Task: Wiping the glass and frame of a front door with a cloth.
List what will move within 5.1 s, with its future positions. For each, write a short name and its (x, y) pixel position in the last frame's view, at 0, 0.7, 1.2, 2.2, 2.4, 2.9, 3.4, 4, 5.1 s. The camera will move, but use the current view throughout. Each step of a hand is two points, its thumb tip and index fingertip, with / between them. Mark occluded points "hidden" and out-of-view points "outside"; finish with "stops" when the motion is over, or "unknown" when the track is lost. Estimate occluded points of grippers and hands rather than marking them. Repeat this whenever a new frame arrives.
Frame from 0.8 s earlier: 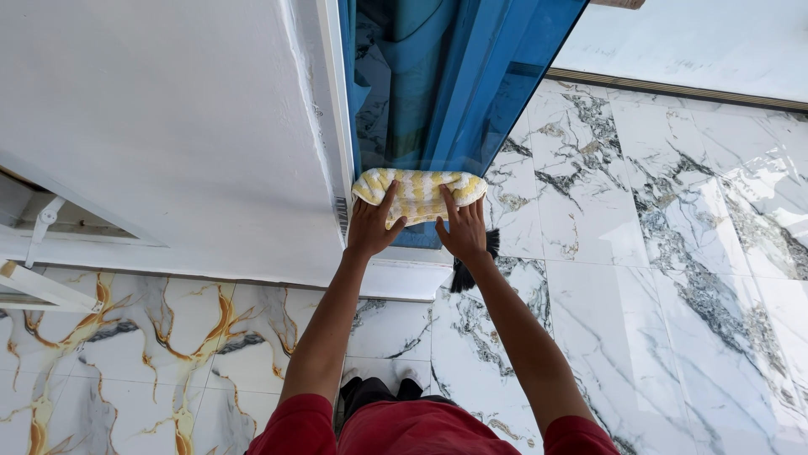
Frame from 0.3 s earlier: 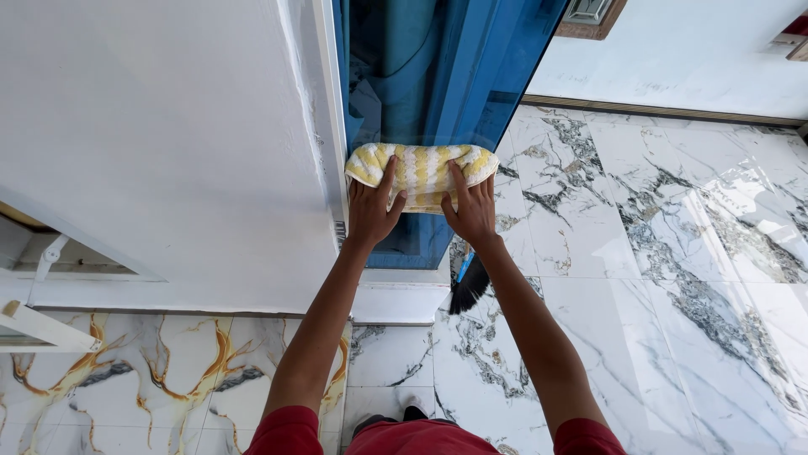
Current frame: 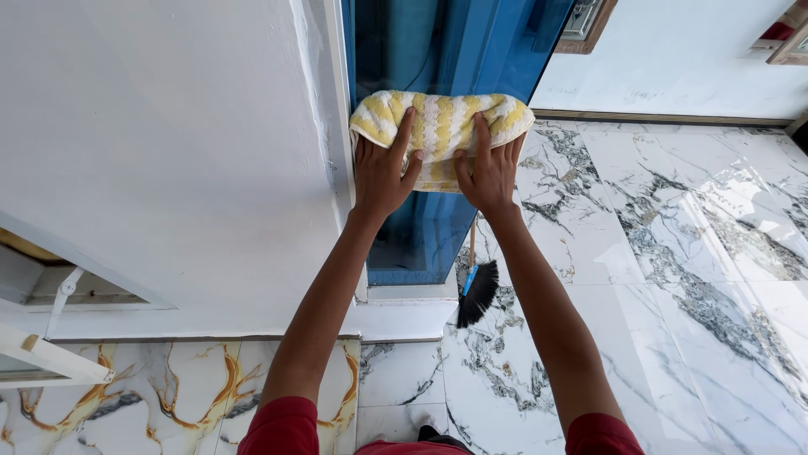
yellow and white striped cloth: (439, 134) (433, 76) (390, 193) (412, 180) (420, 137) (432, 58) (418, 148) (375, 236) (429, 131)
left hand: (422, 154)/(410, 113) (416, 99)/(403, 54) (374, 211)/(368, 180) (390, 202)/(374, 164) (396, 162)/(377, 120) (414, 85)/(399, 33) (404, 169)/(393, 133) (368, 264)/(352, 229) (410, 147)/(391, 106)
right hand: (460, 151)/(480, 114) (454, 104)/(476, 67) (408, 208)/(419, 183) (432, 196)/(447, 167) (443, 153)/(461, 121) (456, 71)/(479, 37) (435, 163)/(450, 142) (395, 250)/(397, 227) (447, 149)/(473, 116)

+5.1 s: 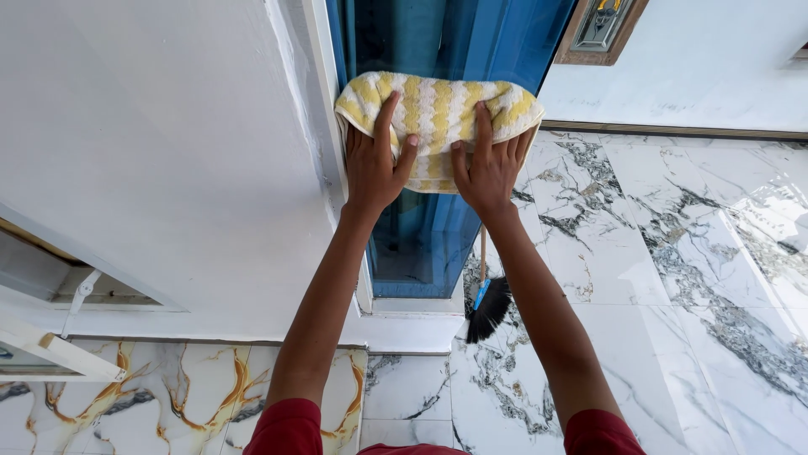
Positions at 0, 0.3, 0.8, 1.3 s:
yellow and white striped cloth: (437, 123) (449, 45) (441, 143) (408, 235)
left hand: (416, 140)/(395, 98) (424, 57)/(399, 6) (423, 161)/(408, 126) (393, 252)/(380, 225)
right hand: (458, 141)/(483, 105) (473, 62)/(504, 15) (458, 165)/(480, 136) (423, 250)/(437, 224)

